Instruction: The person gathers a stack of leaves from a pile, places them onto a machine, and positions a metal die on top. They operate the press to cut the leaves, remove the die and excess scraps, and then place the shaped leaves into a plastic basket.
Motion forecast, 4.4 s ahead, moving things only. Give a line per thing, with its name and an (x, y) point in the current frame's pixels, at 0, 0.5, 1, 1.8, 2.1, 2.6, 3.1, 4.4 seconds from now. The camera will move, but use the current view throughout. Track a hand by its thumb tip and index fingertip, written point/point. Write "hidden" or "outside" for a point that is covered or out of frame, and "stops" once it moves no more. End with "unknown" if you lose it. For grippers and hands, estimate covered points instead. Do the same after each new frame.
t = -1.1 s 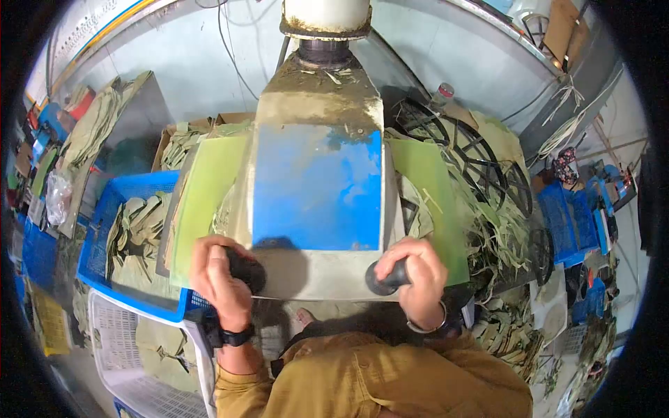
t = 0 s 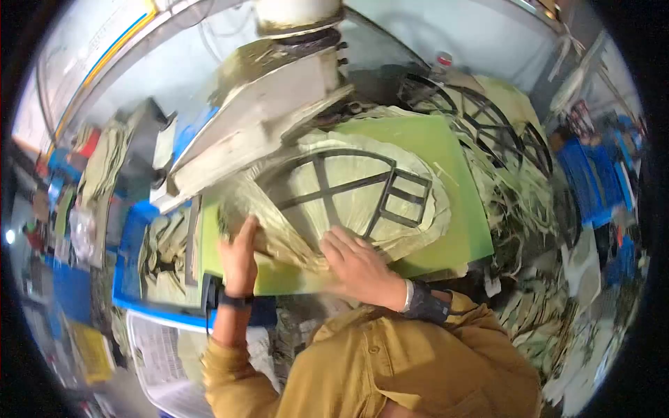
fan-shaped metal die: (326, 192) (326, 192) (368, 184) (359, 190) (329, 196) (329, 196) (325, 196) (295, 242)
small rectangular metal die: (405, 199) hidden hidden hidden (427, 190) (408, 198) (427, 144) (419, 151)
bunch of leaf edge scraps: (287, 232) (400, 242) (587, 202) (570, 295) hidden hidden hidden hidden
fan-shaped stack of leaves: (334, 204) (334, 204) (334, 204) (334, 204) (334, 204) (334, 204) (336, 206) (295, 258)
small rectangular stack of leaves: (405, 205) hidden hidden hidden (422, 185) (418, 204) (412, 223) (412, 223)
left hand: (254, 218)/(253, 219) (314, 180)/(383, 209) (373, 195)/(387, 189) (426, 226)/(411, 214) (424, 229)/(416, 211) (421, 241)/(420, 226) (352, 254)/(337, 241) (278, 303)/(279, 294)
right hand: (326, 285)/(326, 241) (336, 281)/(341, 256) (583, 255)/(584, 232) (592, 266)/(597, 273) (527, 199)/(527, 186) (418, 212)/(417, 208) (434, 148)/(440, 142) (317, 240)/(303, 230)

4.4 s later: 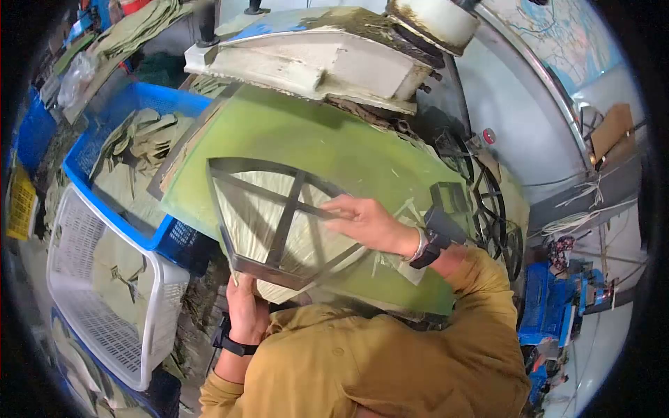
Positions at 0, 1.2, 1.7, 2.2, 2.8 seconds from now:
fan-shaped metal die: (290, 212) (352, 152) (352, 152) (352, 152) hidden
fan-shaped stack of leaves: (282, 228) (199, 298) (135, 300) (121, 301) (126, 312)
small rectangular stack of leaves: (406, 261) (399, 251) (163, 231) (125, 110) (134, 133)
left hand: (248, 266)/(249, 255) (173, 331)/(178, 317) (135, 332)/(136, 323) (128, 324)/(128, 321) (127, 330)/(129, 332)
right hand: (331, 225)/(321, 207) (414, 251)/(405, 235) (168, 228)/(172, 203) (130, 116)/(133, 109) (147, 120)/(148, 120)

